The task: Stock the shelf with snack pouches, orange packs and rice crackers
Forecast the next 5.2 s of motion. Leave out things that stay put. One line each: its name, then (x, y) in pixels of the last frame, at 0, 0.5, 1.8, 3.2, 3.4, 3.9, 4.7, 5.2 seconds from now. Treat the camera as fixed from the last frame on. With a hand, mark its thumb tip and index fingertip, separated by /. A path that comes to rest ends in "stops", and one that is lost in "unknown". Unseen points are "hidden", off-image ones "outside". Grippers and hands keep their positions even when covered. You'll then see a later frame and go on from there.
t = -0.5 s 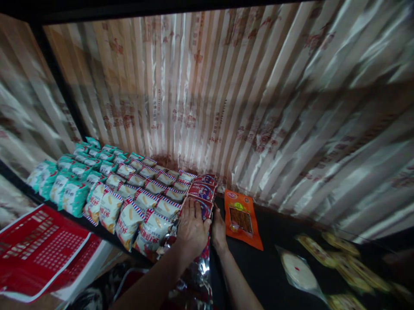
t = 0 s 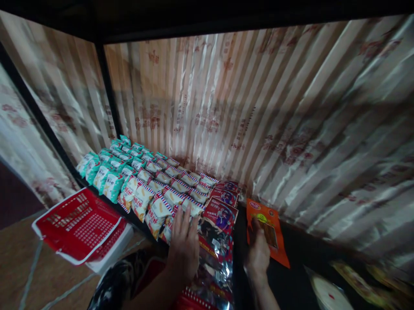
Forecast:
left hand: (192, 234)/(199, 218) (181, 231)/(183, 213) (150, 223)/(152, 207) (156, 220)/(156, 203) (155, 219)/(156, 203) (153, 218)/(153, 203) (134, 204)/(132, 190) (117, 206)/(116, 191)
right hand: (263, 229)/(255, 219) (194, 212)/(193, 203) (152, 235)/(152, 219) (159, 229)/(161, 212) (161, 229)/(162, 212) (156, 231)/(160, 214) (150, 232)/(147, 214) (132, 230)/(127, 212)

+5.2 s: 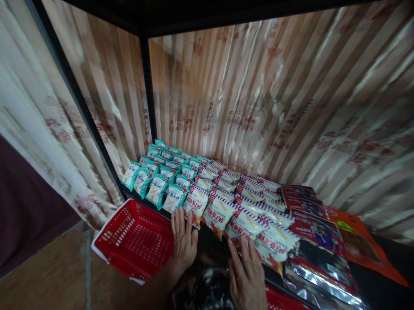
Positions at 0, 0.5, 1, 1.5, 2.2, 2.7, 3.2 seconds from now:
left hand: (191, 229)/(190, 212) (153, 199)/(153, 186) (155, 191)/(153, 179) (156, 190)/(155, 178) (156, 190)/(155, 179) (154, 191)/(153, 179) (160, 225)/(165, 213)
right hand: (233, 263)/(231, 245) (167, 227)/(158, 211) (170, 214)/(162, 197) (171, 211)/(165, 195) (169, 211)/(164, 195) (170, 215)/(163, 198) (197, 236)/(193, 217)

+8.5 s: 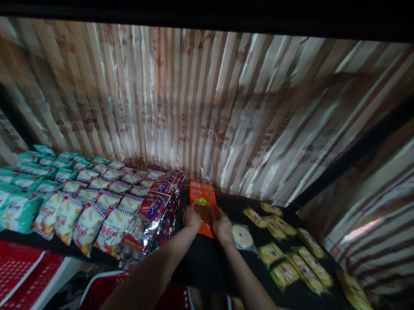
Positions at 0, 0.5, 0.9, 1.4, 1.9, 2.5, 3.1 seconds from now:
orange snack pack: (202, 188) (202, 188) (202, 188) (199, 186) (196, 183) stops
orange snack pack: (204, 213) (203, 211) (203, 211) (200, 209) (195, 205) stops
left hand: (195, 215)/(196, 204) (194, 216)/(195, 206) (193, 215)/(195, 207) (189, 211)/(190, 205) stops
right hand: (215, 213)/(215, 207) (213, 213)/(213, 209) (212, 213)/(212, 210) (209, 212)/(209, 207) (205, 210)/(205, 206) (206, 199)/(208, 192) (204, 200)/(204, 193)

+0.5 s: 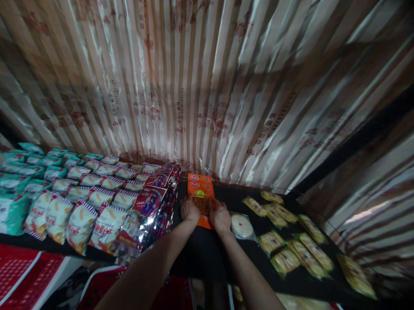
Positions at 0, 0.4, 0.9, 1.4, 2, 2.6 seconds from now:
orange snack pack: (201, 179) (201, 179) (198, 177) (194, 175) stops
orange snack pack: (201, 203) (201, 203) (198, 201) (193, 197) stops
right hand: (212, 204)/(213, 200) (212, 204)/(212, 201) (209, 203)/(208, 198) (204, 202)/(204, 197) (205, 190)/(207, 183) (203, 191)/(203, 185)

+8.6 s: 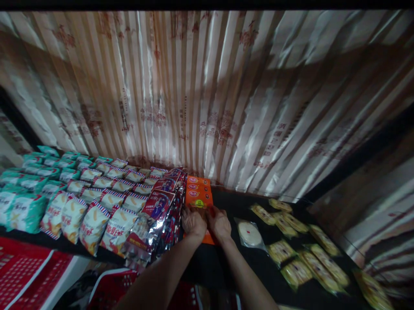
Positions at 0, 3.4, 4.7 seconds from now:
orange snack pack: (201, 214) (200, 197) (200, 197)
orange snack pack: hidden outside (202, 226)
left hand: (198, 216)/(191, 208) outside (194, 228)/(188, 211)
right hand: (209, 210)/(211, 207) outside (215, 224)/(215, 224)

